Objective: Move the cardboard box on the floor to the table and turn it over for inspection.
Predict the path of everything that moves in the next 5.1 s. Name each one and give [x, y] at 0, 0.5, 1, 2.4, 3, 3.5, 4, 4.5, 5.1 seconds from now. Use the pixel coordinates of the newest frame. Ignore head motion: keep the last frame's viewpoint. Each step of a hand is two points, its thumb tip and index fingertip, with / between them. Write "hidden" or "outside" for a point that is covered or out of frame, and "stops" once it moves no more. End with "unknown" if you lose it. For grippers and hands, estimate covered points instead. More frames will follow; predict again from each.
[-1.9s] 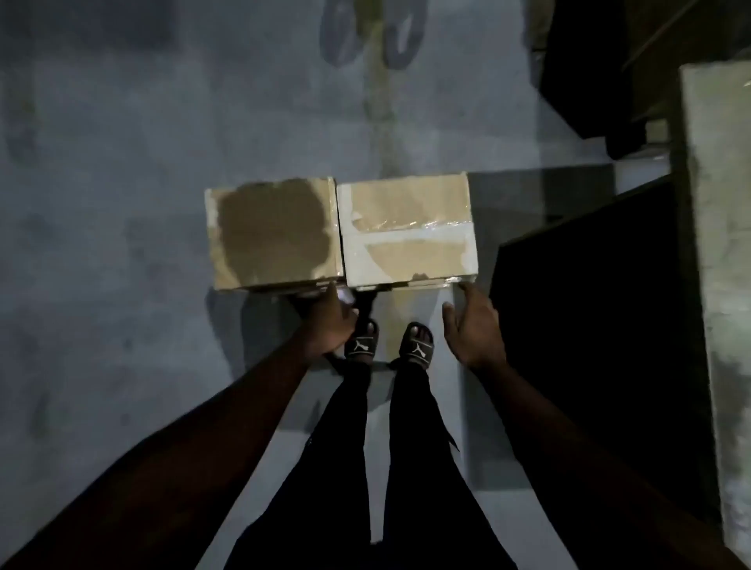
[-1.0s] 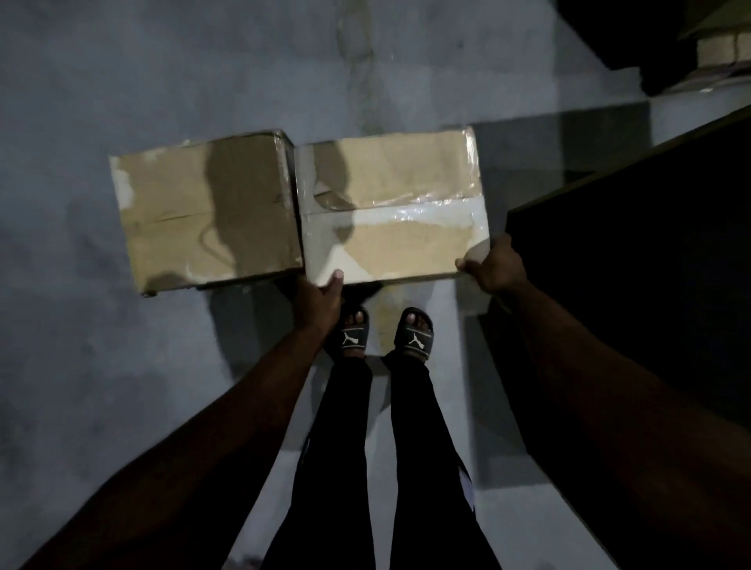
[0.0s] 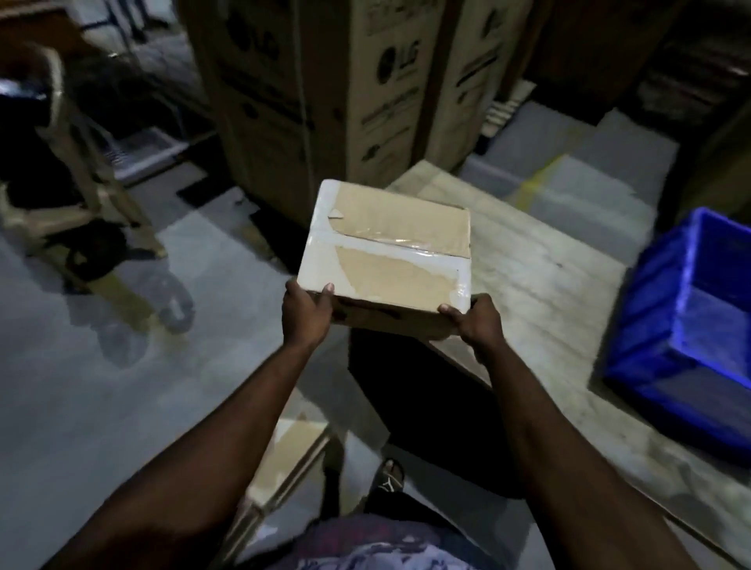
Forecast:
taped cardboard box with white patches: [388, 253] [520, 277] [525, 263] [526, 260] [524, 263] [541, 249] [551, 236] [543, 237] [546, 231]
left hand: [328, 286]/[302, 283] [461, 284]/[437, 279] [487, 304]/[501, 266] [489, 262]/[491, 236] [490, 225]/[476, 204] [507, 204]/[499, 186] [500, 211]/[490, 192] [468, 241]/[467, 225] [528, 222]/[523, 210]
right hand: [436, 305]/[457, 307] [547, 332]/[569, 344] [497, 313]/[541, 279] [549, 288]/[570, 275] [578, 267]/[606, 260] [602, 257]/[624, 258] [598, 247]/[625, 255] [578, 307]/[602, 288] [555, 230]/[575, 216]

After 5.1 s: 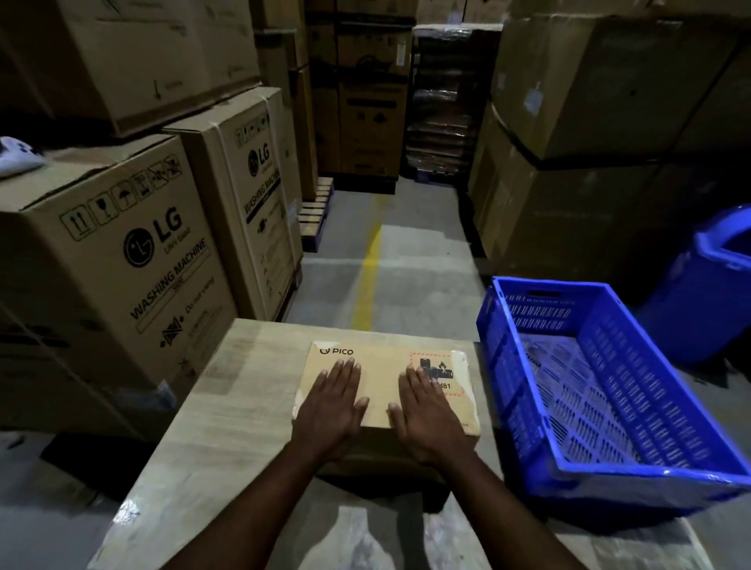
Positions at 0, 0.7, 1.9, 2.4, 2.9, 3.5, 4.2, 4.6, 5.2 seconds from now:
taped cardboard box with white patches: [385, 402] [384, 400] [387, 401] [393, 383] [385, 395] stops
left hand: [362, 398]/[354, 375] [337, 383]/[326, 349] [333, 368]/[301, 342] [341, 372]/[315, 341] [313, 448]/[305, 417] [357, 431]/[350, 393] [335, 480]/[339, 423] [346, 419]/[327, 386] [367, 410]/[359, 383]
right hand: [392, 399]/[405, 365] [428, 389]/[438, 358] [457, 363]/[479, 366] [452, 372]/[465, 360] [455, 461]/[465, 432] [383, 432]/[395, 401] [397, 441]/[393, 405] [413, 419]/[428, 392] [385, 407]/[397, 380]

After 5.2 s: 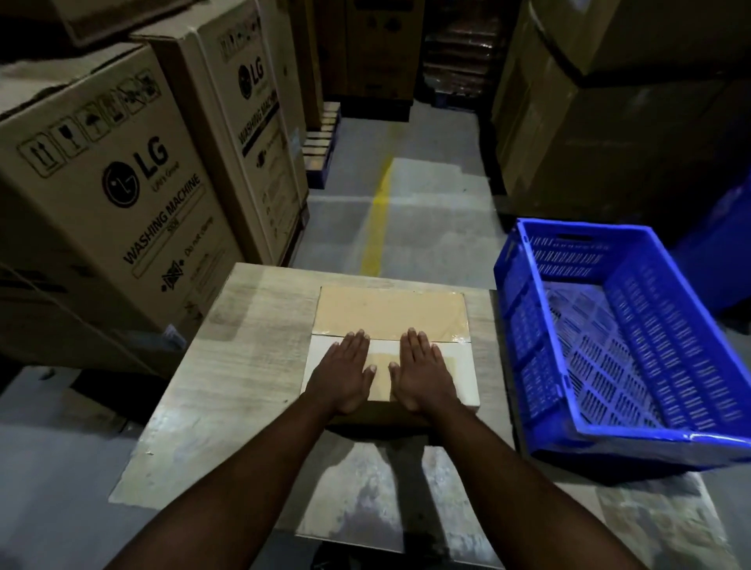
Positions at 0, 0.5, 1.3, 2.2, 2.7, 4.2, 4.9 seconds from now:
taped cardboard box with white patches: [391, 351] [389, 351] [379, 353] [382, 354] [382, 371] [385, 373] [427, 364]
left hand: [373, 365]/[364, 335] [345, 354]/[330, 322] [321, 369]/[302, 363] [367, 347]/[369, 268] [367, 361]/[360, 312] [355, 343]/[347, 295] [348, 357]/[329, 327]
right hand: [392, 361]/[406, 333] [431, 350]/[448, 323] [451, 331]/[454, 328] [397, 342]/[389, 309] [409, 358]/[415, 324] [425, 328]/[432, 296] [439, 305]/[452, 271]

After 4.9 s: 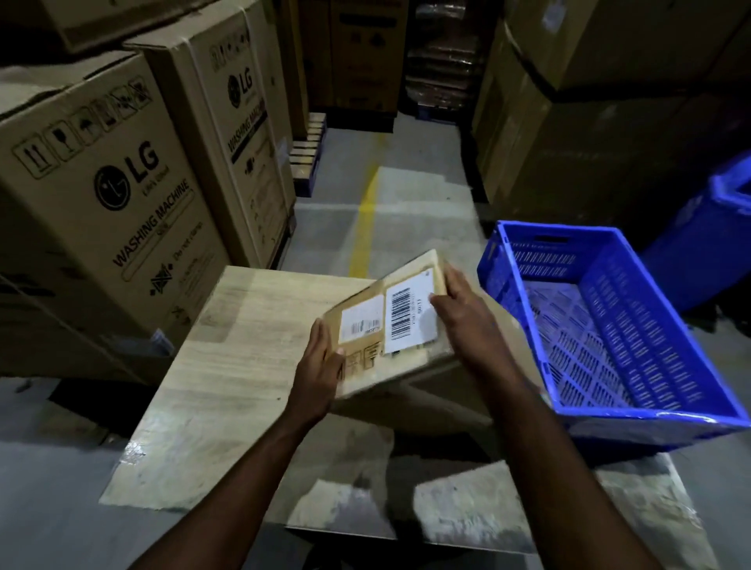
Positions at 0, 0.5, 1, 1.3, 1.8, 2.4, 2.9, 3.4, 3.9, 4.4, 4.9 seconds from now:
taped cardboard box with white patches: [417, 350] [401, 367] [389, 368] [386, 368] [386, 367] [380, 369] [383, 368] [389, 354] [377, 342] [366, 341] [381, 350]
left hand: [342, 347]/[322, 321] [319, 333]/[334, 322] [319, 349]/[303, 317] [362, 372]/[361, 335] [381, 377]/[384, 334] [370, 370]/[376, 333] [328, 351]/[291, 317] [328, 344]/[294, 314] [354, 304]/[331, 280] [337, 289]/[312, 245] [329, 319]/[319, 280]
right hand: [427, 292]/[438, 263] [367, 345]/[377, 313] [401, 358]/[413, 326] [401, 358]/[413, 324] [426, 358]/[442, 326] [399, 360]/[408, 325] [448, 354]/[478, 342] [460, 324]/[462, 312] [382, 281]/[388, 261] [424, 309]/[430, 290] [425, 311]/[436, 288]

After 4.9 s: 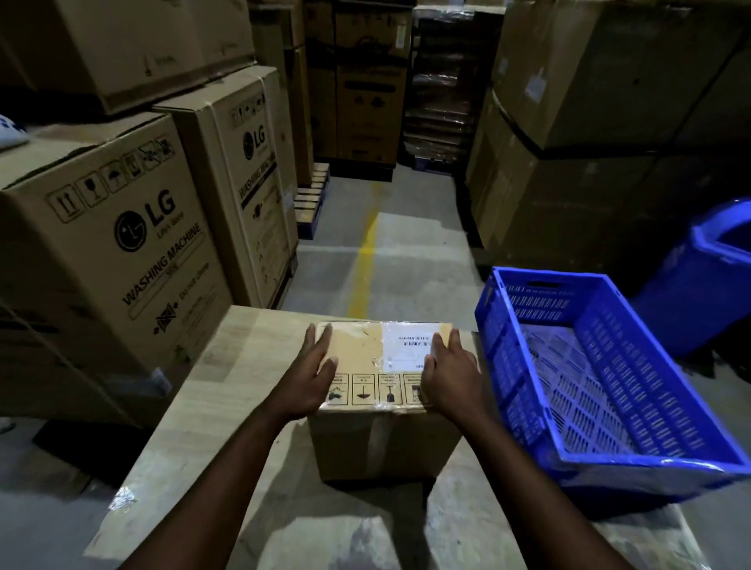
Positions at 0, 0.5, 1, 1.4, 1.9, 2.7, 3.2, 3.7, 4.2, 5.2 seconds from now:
taped cardboard box with white patches: [385, 391] [389, 393] [391, 392] [386, 394] [386, 394] [377, 391] [346, 392] [360, 409] [367, 411] [367, 409]
left hand: [335, 360]/[326, 322] [376, 374]/[368, 335] [365, 366]/[356, 326] [380, 376]/[375, 334] [337, 367]/[309, 334] [325, 386]/[296, 346] [303, 370]/[289, 328] [291, 411]/[292, 386] [347, 419]/[345, 378] [366, 408]/[356, 367]
right hand: [428, 353]/[437, 331] [398, 371]/[400, 333] [418, 353]/[432, 325] [398, 354]/[408, 327] [443, 363]/[452, 349] [396, 349]/[403, 314] [414, 375]/[432, 352] [429, 383]/[449, 360] [384, 413]/[390, 377] [386, 400]/[389, 365]

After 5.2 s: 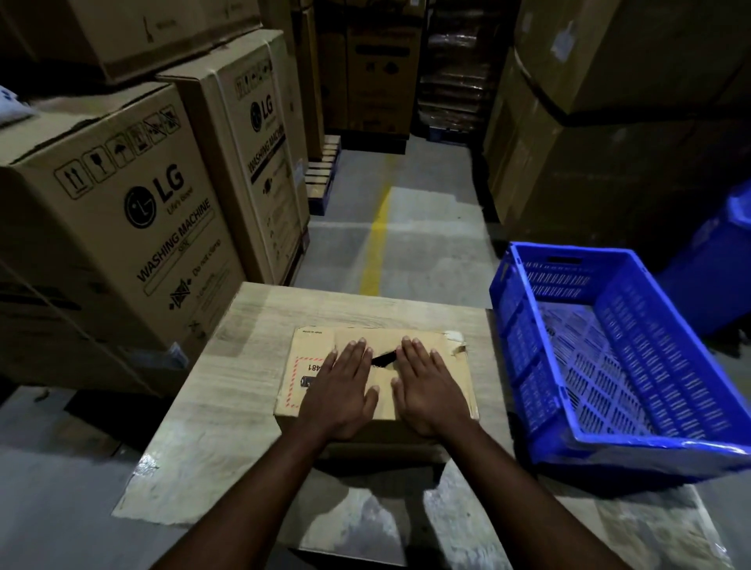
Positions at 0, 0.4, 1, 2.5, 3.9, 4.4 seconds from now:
left hand: [376, 385]/[367, 344] [345, 385]/[330, 344] [305, 405]/[305, 387] [322, 368]/[293, 365] [314, 370]/[287, 352] [332, 409]/[301, 388]
right hand: [396, 377]/[401, 342] [428, 355]/[437, 322] [459, 387]/[452, 382] [448, 381]/[467, 378] [376, 467]/[430, 454] [412, 372]/[412, 342]

